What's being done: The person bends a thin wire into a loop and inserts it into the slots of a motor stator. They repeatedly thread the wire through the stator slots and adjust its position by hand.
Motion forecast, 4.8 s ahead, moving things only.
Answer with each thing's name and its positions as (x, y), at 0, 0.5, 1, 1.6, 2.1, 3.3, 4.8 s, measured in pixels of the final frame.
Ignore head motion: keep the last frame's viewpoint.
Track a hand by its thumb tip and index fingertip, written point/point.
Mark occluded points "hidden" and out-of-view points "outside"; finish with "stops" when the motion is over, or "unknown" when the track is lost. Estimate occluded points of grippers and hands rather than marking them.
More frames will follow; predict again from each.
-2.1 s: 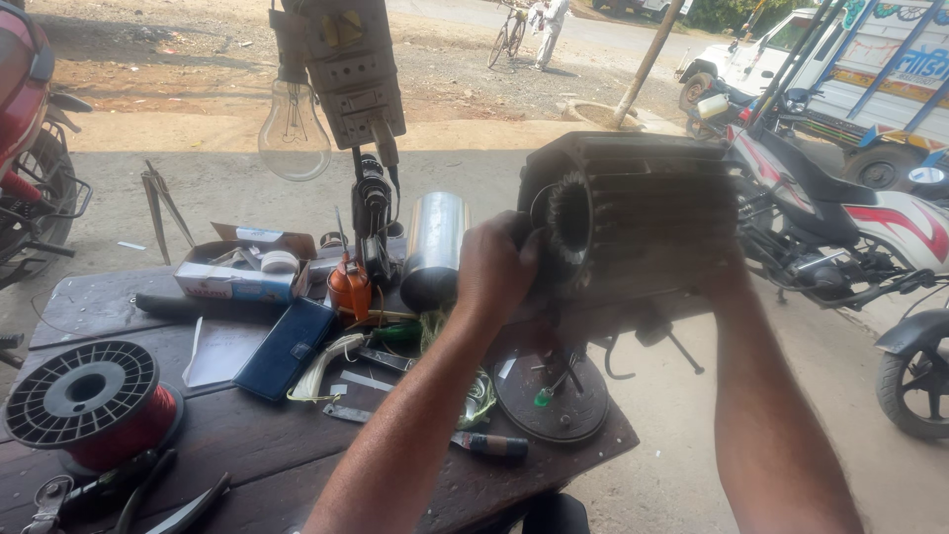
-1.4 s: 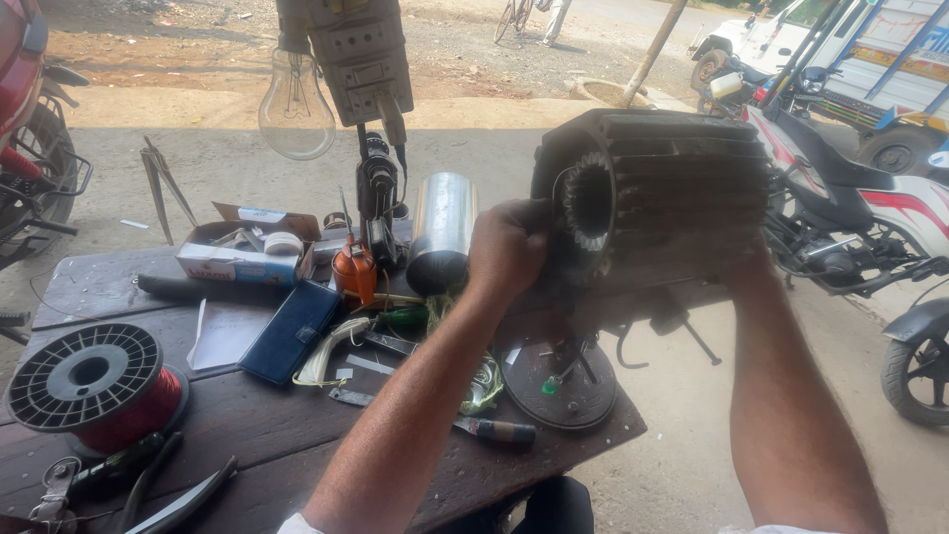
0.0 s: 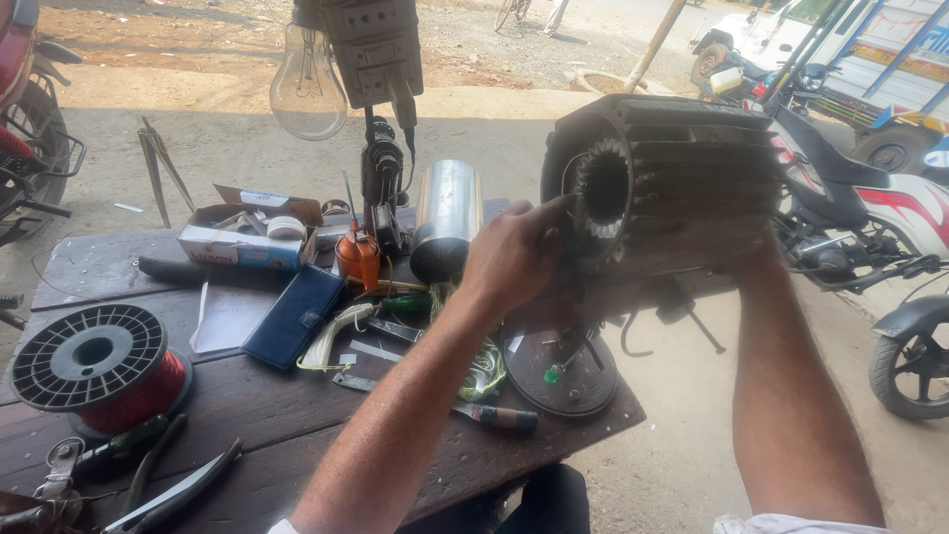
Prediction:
finned motor stator: (658, 184) (658, 190) (659, 195) (655, 197) (658, 203) (609, 173) (625, 174)
thin white wire: (565, 172) (564, 174) (566, 171) (569, 170) hidden (682, 222) (696, 240)
brown metal swivel stand: (608, 297) (611, 301) (608, 304) (609, 302) (611, 306) (628, 303) (622, 316)
left hand: (556, 234)/(570, 197) (554, 238)/(569, 189) (556, 236)/(571, 177) (557, 237)/(579, 161) (572, 226)/(586, 154) (542, 179)/(543, 175) (550, 169)/(554, 151)
right hand: (691, 172)/(694, 139) (691, 170)/(695, 140) (691, 173)/(694, 144) (685, 174)/(688, 145) (696, 197)/(696, 171) (727, 222)/(716, 229) (751, 242)/(779, 264)

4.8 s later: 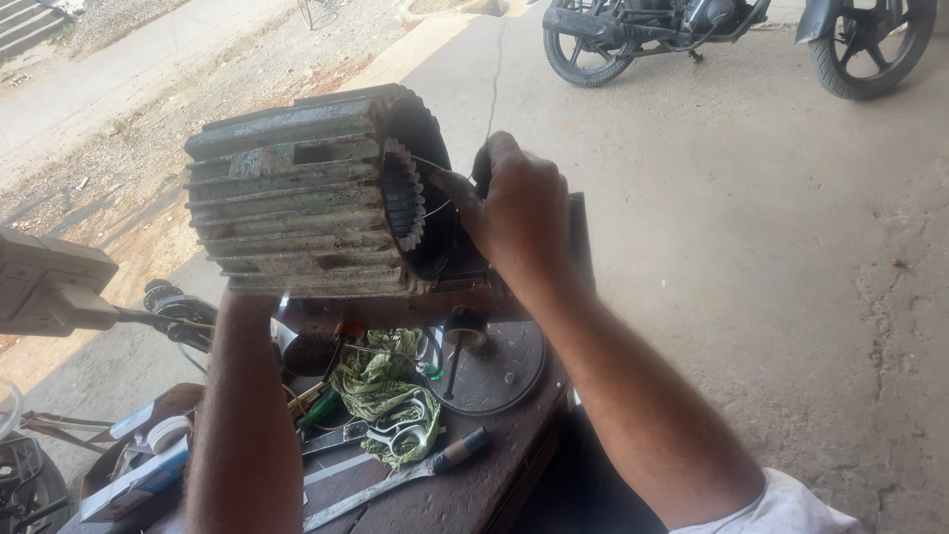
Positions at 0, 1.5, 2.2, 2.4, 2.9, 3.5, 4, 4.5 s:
finned motor stator: (319, 193) (327, 189) (329, 189) (326, 191) (328, 192) (329, 193) (370, 192) (397, 193)
thin white wire: (442, 185) (438, 165) (438, 166) (436, 165) (429, 159) (425, 120) hidden hidden
brown metal swivel stand: (437, 304) (441, 292) (443, 290) (441, 290) (441, 293) (447, 286) (436, 293) (457, 297)
left hand: (290, 223)/(289, 199) (303, 229)/(303, 213) (306, 233)/(304, 217) (302, 234)/(302, 217) (306, 232)/(306, 216) (289, 235)/(293, 218) (299, 259)/(301, 246) (306, 267)/(304, 253)
right hand: (435, 181)/(479, 176) (430, 165)/(443, 168) (436, 164)/(450, 171) (432, 165)/(446, 173) (428, 162)/(438, 171) (430, 164)/(436, 170) (406, 160)/(401, 142) (399, 151)/(394, 131)

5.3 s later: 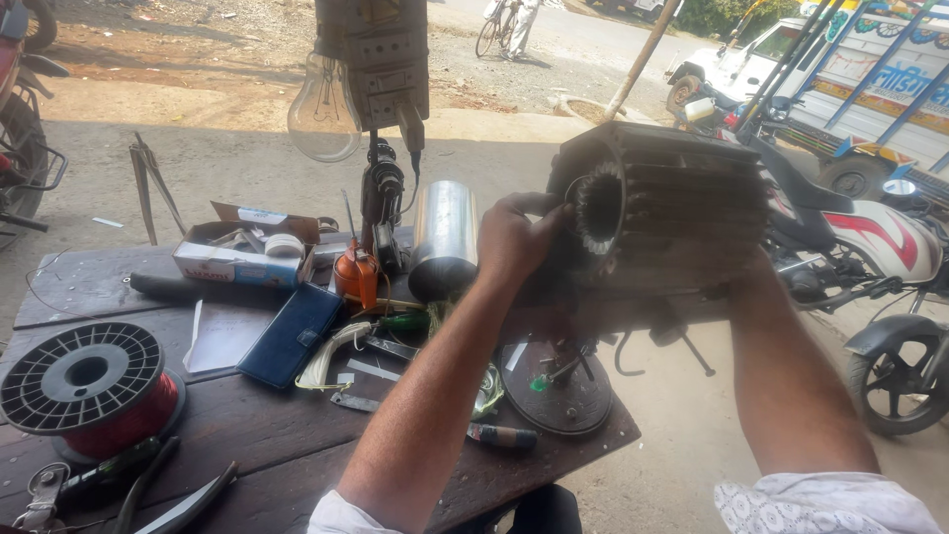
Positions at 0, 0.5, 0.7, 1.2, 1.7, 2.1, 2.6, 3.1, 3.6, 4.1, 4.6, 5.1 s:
finned motor stator: (658, 208) (654, 192) (632, 186) (643, 175) (660, 178) (688, 192) (692, 161) (690, 159) (693, 157) (685, 190) (655, 178) (627, 178)
thin white wire: (571, 190) (671, 249) (710, 271) (689, 245) (708, 242) (733, 237) (721, 262) (725, 257) (725, 259) (725, 239) (696, 239) (685, 231)
brown metal swivel stand: (601, 311) (619, 297) (622, 300) (628, 335) (654, 330) (712, 321) (712, 321) (712, 321) (712, 321) (712, 321) (633, 310) (608, 303)
left hand: (569, 211)/(556, 202) (570, 180)/(576, 174) (569, 156)/(575, 156) (603, 109)/(606, 113) (599, 99)/(600, 101) (792, 120)/(793, 114) (758, 206)/(750, 195) (767, 202)/(752, 205) (760, 202)/(748, 203) (845, 103)/(836, 91) (566, 152)/(573, 141) (549, 161)/(547, 160)
right hand: (682, 177)/(680, 161) (695, 216)/(690, 200) (722, 220)/(719, 229) (739, 227)/(737, 233) (744, 225)/(744, 234) (738, 227)/(740, 235) (740, 233)/(745, 232) (741, 232)/(747, 230) (746, 231)/(753, 227) (731, 227)/(734, 228) stops

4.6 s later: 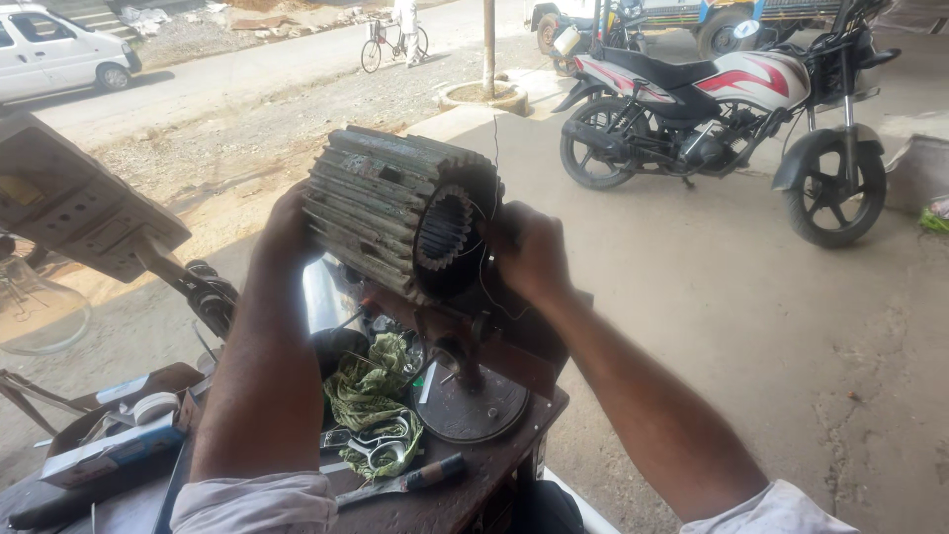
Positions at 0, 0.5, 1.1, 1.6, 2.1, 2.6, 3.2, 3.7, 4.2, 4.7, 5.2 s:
finned motor stator: (403, 212) (398, 213) (397, 213) (394, 215) (383, 381) stops
thin white wire: (488, 237) (490, 227) (488, 226) (487, 231) (736, 300) outside outside outside outside stops
left hand: (343, 215)/(345, 200) (355, 218)/(357, 216) (336, 210)/(343, 203) (283, 172)/(341, 187) (280, 331)/(289, 323) outside/(462, 529) outside outside outside outside outside
right hand: (484, 224)/(493, 226) (483, 220)/(493, 224) (482, 222)/(489, 223) (499, 225)/(505, 225) (717, 304)/(722, 308) outside outside outside outside outside/(405, 528) outside

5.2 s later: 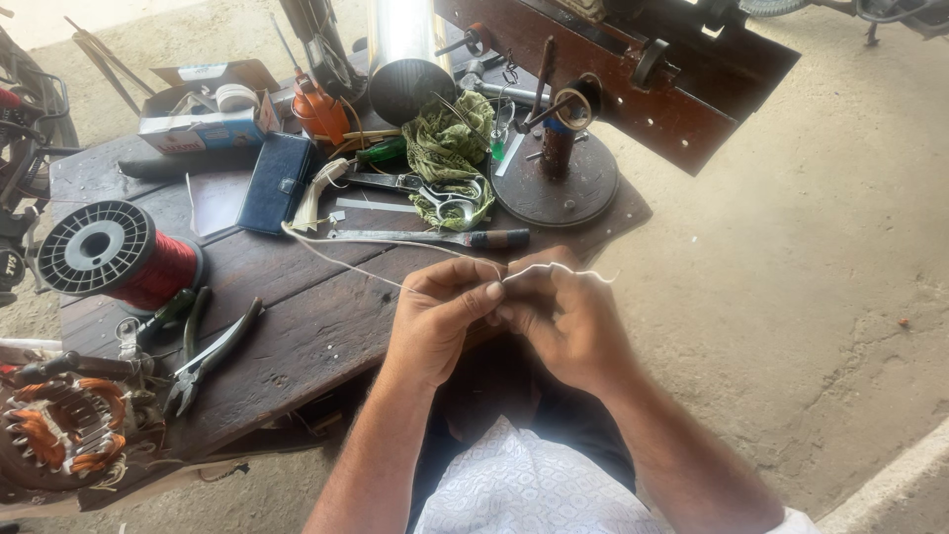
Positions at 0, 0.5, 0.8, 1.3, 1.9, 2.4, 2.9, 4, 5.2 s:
thin white wire: (423, 264) (414, 279) (390, 303) (357, 340) (342, 355) (341, 355) (358, 345) (390, 329) (324, 310)
left hand: (496, 289)/(497, 277) (480, 283)/(483, 274) (466, 307)/(470, 293) (460, 317)/(464, 302) (442, 334)/(444, 320) (442, 329)/(442, 320) (449, 323)/(449, 318) (451, 325)/(458, 319) (391, 320)/(397, 315)
right hand: (505, 302)/(501, 290) (515, 299)/(504, 261) (498, 311)/(492, 281) (485, 311)/(481, 291) (474, 319)/(465, 296) (452, 343)/(456, 324) (484, 312)/(496, 324) (502, 313)/(495, 309) (517, 342)/(509, 342)

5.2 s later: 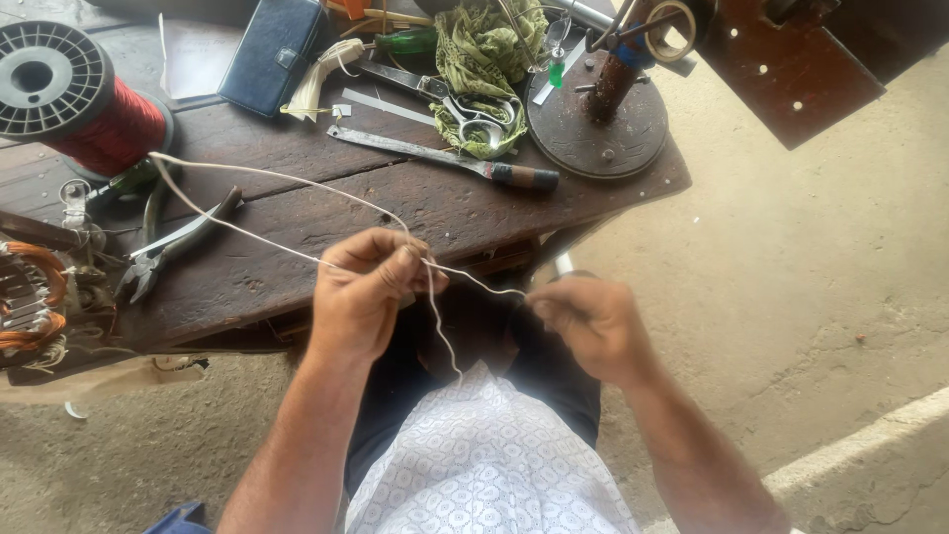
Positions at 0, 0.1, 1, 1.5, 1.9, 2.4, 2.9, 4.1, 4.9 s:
thin white wire: (334, 225) (330, 224) (341, 231) (344, 244) (380, 238) (435, 233) (417, 266) (469, 200) (416, 287)
left hand: (411, 255)/(418, 251) (404, 253)/(410, 251) (418, 252)/(425, 253) (422, 272)/(429, 265) (464, 262)/(467, 256) (499, 267)/(507, 269) (508, 289)/(509, 294) (485, 294)/(498, 282) (502, 299)/(512, 292)
right hand: (541, 308)/(530, 307) (549, 319)/(537, 322) (489, 288)/(502, 262) (491, 323)/(475, 313) (515, 316)/(525, 273) (523, 296)/(537, 274) (535, 281)/(525, 291) (524, 286)/(514, 279) (514, 337)/(502, 329)

